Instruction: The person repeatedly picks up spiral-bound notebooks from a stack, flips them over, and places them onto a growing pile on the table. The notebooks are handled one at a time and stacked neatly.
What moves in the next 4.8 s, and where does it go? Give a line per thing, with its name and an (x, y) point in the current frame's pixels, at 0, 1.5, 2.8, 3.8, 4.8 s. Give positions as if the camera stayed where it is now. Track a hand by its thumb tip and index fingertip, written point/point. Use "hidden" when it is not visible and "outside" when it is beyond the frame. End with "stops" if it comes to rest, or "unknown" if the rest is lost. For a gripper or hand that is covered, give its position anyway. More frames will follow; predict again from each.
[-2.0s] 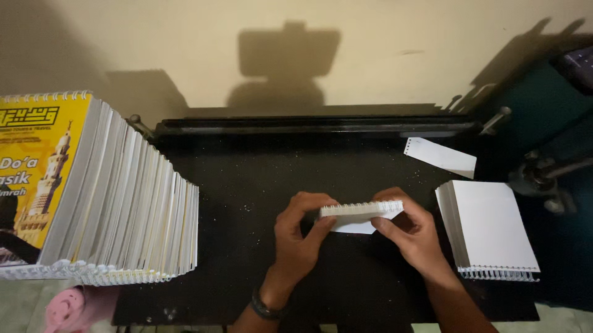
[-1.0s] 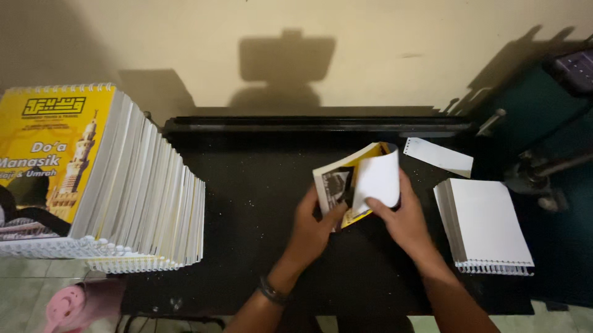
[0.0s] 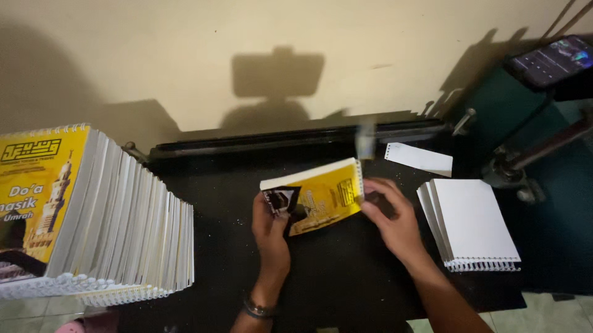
spiral notebook with yellow cover: (315, 196) (338, 202) outside outside hidden
left hand: (287, 212)/(277, 190) (298, 217)/(299, 197) outside outside (303, 273)/(301, 253)
right hand: (365, 204)/(362, 187) (362, 209)/(363, 191) (37, 111)/(50, 120) (71, 115)/(66, 109) (480, 280)/(481, 268)

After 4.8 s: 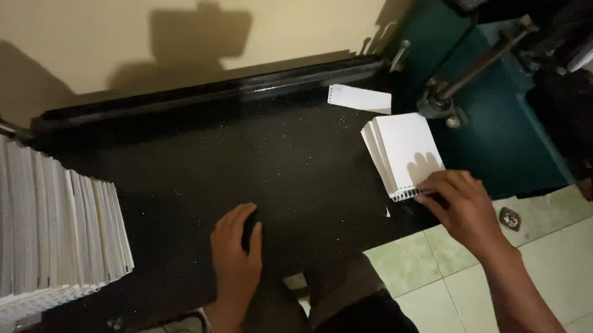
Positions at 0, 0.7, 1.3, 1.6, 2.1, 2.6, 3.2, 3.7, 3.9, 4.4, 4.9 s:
spiral notebook with yellow cover: (410, 153) (392, 168) (300, 228) (302, 233) (310, 232) (314, 234) (314, 234) (305, 208) (299, 198) (294, 188) (283, 156)
left hand: (258, 226)/(254, 208) (300, 214)/(296, 192) (291, 243)/(269, 210) (294, 238)/(278, 207) (295, 244)/(274, 210) (296, 244)/(274, 211) (293, 239)/(271, 207) (285, 231)/(273, 207) (278, 220)/(267, 194) (307, 238)/(264, 206) (285, 196)/(252, 160)
right hand: (420, 200)/(421, 188) (431, 178)/(419, 170) (317, 235)/(298, 200) (323, 232)/(308, 215) (340, 231)/(328, 208) (342, 233)/(331, 209) (340, 233)/(334, 209) (323, 184)/(318, 164) (306, 154)/(303, 148) (321, 208)/(329, 170) (302, 197)/(309, 155)

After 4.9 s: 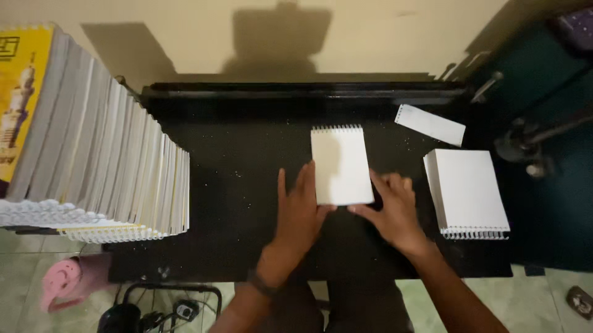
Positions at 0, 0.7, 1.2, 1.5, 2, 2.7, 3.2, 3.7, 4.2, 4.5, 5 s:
spiral notebook with yellow cover: (341, 166) (338, 137) (340, 136) (339, 138) (340, 136) (340, 137) (341, 137) (341, 133) (341, 137) (339, 136) (354, 166)
left hand: (335, 205)/(313, 163) (331, 168)/(308, 134) (334, 168)/(311, 132) (333, 169)/(310, 133) (333, 169)/(310, 134) (333, 171)/(310, 135) (332, 170)/(308, 134) (333, 173)/(308, 136) (331, 169)/(310, 137) (334, 165)/(305, 137) (331, 168)/(320, 143)
right hand: (351, 210)/(367, 171) (348, 175)/(363, 143) (350, 170)/(365, 141) (350, 172)/(365, 142) (350, 171)/(365, 141) (351, 171)/(365, 141) (352, 171)/(366, 142) (351, 174)/(364, 142) (351, 170)/(365, 141) (354, 167)/(365, 148) (374, 167)/(387, 145)

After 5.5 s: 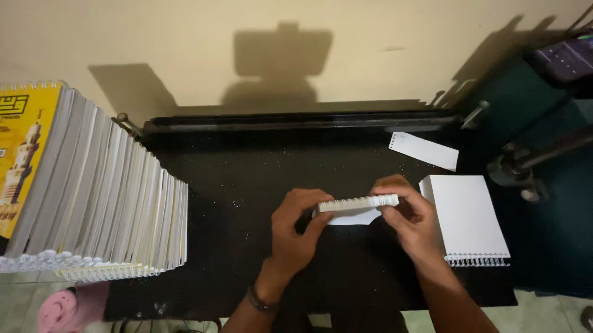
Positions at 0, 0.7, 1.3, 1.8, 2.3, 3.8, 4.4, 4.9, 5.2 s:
spiral notebook with yellow cover: (354, 209) (353, 202) (335, 184) (336, 183) (314, 169) (327, 192) (317, 211) outside outside
left hand: (329, 211)/(329, 199) (329, 205)/(315, 177) (339, 215)/(332, 193) (336, 209)/(322, 177) (300, 197)/(289, 170) (312, 202)/(297, 187) (267, 249)/(267, 224) outside outside
right hand: (381, 205)/(375, 190) (362, 208)/(360, 181) (332, 223)/(365, 157) (346, 205)/(377, 157) (422, 178)/(425, 175) (354, 198)/(359, 179) (351, 202)/(345, 187) outside outside

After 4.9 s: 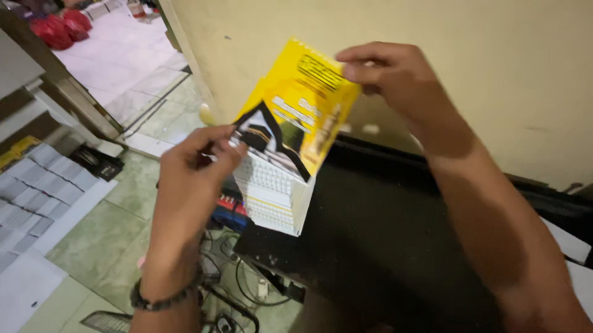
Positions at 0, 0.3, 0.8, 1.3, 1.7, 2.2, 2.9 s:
spiral notebook with yellow cover: (295, 109) (270, 109) (272, 117) (272, 116) (272, 115) (270, 115) (274, 120)
left hand: (243, 149)/(243, 134) (223, 131)/(223, 126) (251, 154)/(228, 124) (242, 154)/(224, 125) (241, 154)/(223, 126) (239, 152)/(224, 128) (240, 154)/(218, 131)
right hand: (348, 74)/(337, 69) (303, 68)/(298, 67) (307, 76)/(305, 77) (318, 77)/(308, 78) (318, 79)/(307, 80) (317, 83)/(307, 83) (298, 150)/(303, 104)

